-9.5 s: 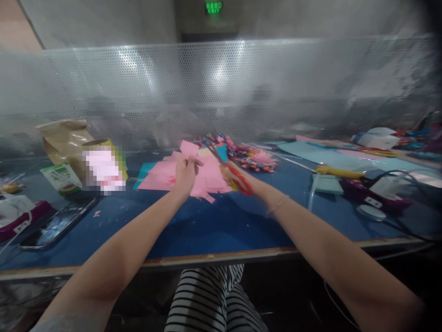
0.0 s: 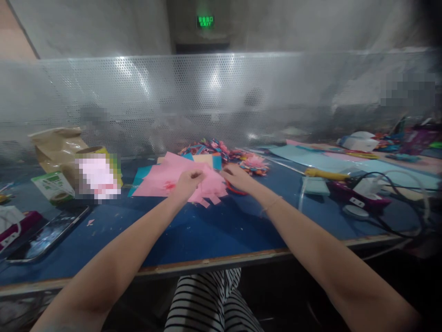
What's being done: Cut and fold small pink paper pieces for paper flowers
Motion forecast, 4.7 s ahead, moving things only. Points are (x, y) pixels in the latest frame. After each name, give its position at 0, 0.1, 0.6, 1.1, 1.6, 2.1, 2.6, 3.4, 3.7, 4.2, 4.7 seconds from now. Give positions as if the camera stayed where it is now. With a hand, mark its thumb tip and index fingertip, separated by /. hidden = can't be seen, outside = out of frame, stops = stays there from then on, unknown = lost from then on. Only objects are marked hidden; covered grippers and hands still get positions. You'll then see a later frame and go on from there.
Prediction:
left hand: (206, 175)/(204, 178) (207, 176)/(202, 179) (211, 176)/(208, 178) (212, 178)/(208, 180) (212, 182)/(207, 176) (204, 178)/(206, 173) (209, 176)/(208, 174) (208, 174)/(205, 172) (210, 176)/(209, 173) (205, 173)/(206, 168) (207, 171)/(206, 168)
right hand: (221, 174)/(223, 177) (215, 175)/(215, 178) (210, 181)/(215, 183) (211, 181)/(218, 182) (213, 180)/(213, 176) (215, 177)/(213, 172) (214, 173)/(214, 172) (213, 175)/(210, 165) (212, 177)/(207, 169) (208, 179)/(211, 171) (212, 173)/(214, 168)

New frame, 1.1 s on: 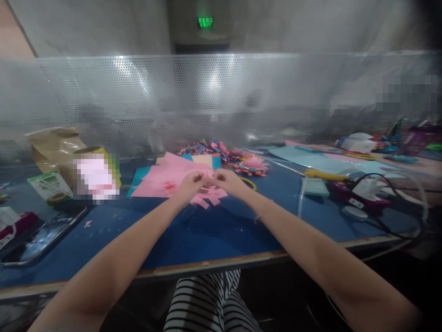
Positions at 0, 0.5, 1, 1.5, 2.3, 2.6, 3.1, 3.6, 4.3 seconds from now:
left hand: (211, 179)/(208, 180) (212, 183)/(207, 177) (204, 179)/(206, 174) (208, 177)/(208, 175) (207, 175)/(205, 173) (209, 176)/(208, 174) (204, 174)/(206, 168) stops
right hand: (210, 181)/(217, 183) (212, 181)/(213, 177) (215, 178)/(212, 172) (214, 173)/(213, 173) (212, 176)/(209, 165) (211, 178)/(206, 169) (207, 179)/(210, 171) (211, 174)/(214, 168) (210, 174)/(212, 169)

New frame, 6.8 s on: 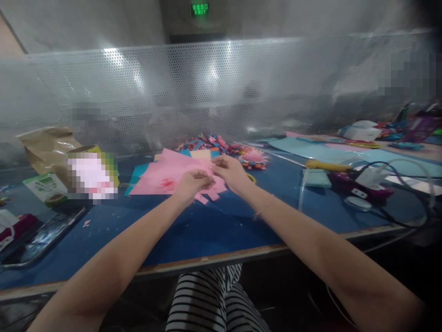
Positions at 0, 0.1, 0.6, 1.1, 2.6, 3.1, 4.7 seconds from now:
red and yellow scissors: (251, 177) (251, 177) (251, 177) (251, 177) (251, 177) (251, 177) (226, 171)
small pink paper piece: (211, 169) (211, 169) (209, 169) (210, 170) (210, 169) (223, 162) hidden
left hand: (215, 178)/(209, 178) (215, 178)/(209, 179) (218, 183)/(211, 180) (218, 185)/(213, 183) (211, 174)/(210, 179) (213, 182)/(213, 184) (204, 171)/(198, 165)
right hand: (210, 167)/(212, 162) (210, 167)/(213, 163) (208, 170)/(209, 165) (208, 170)/(210, 167) (210, 168)/(211, 166) (222, 155)/(223, 154) (218, 174)/(213, 166)

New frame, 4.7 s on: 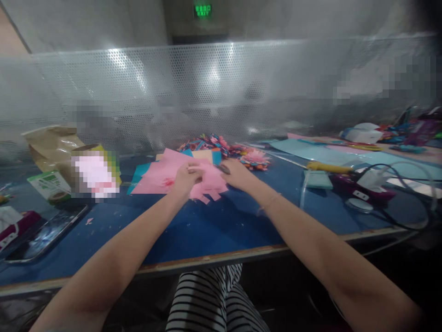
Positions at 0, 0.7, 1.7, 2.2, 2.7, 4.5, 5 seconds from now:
red and yellow scissors: (228, 172) (233, 172) (215, 176) (215, 177) (214, 176) hidden (215, 177)
left hand: (206, 171)/(200, 165) (202, 170)/(195, 164) (191, 160)/(193, 163) (193, 159)/(194, 161) (193, 160)/(191, 168) (195, 160)/(189, 166) (197, 163)/(192, 167)
right hand: (219, 175)/(215, 166) (233, 175)/(235, 175) (208, 178)/(210, 182) stops

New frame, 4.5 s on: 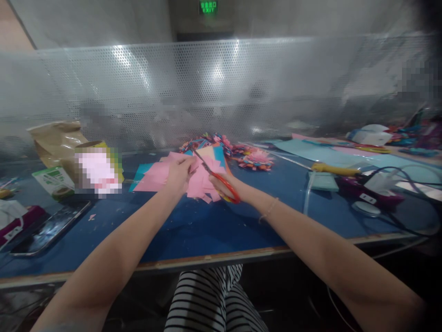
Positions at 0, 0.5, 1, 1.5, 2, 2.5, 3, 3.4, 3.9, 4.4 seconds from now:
red and yellow scissors: hidden (218, 176) (228, 172) (256, 178) stops
small pink paper piece: (196, 164) (197, 165) (198, 166) (203, 168) (211, 170) (212, 170) (212, 173) stops
left hand: (198, 159)/(192, 165) (200, 162)/(195, 166) (201, 162)/(198, 163) (206, 167)/(204, 168) (207, 167)/(206, 171) (209, 172)/(208, 173) (216, 178)/(211, 175) (210, 175)/(209, 174) stops

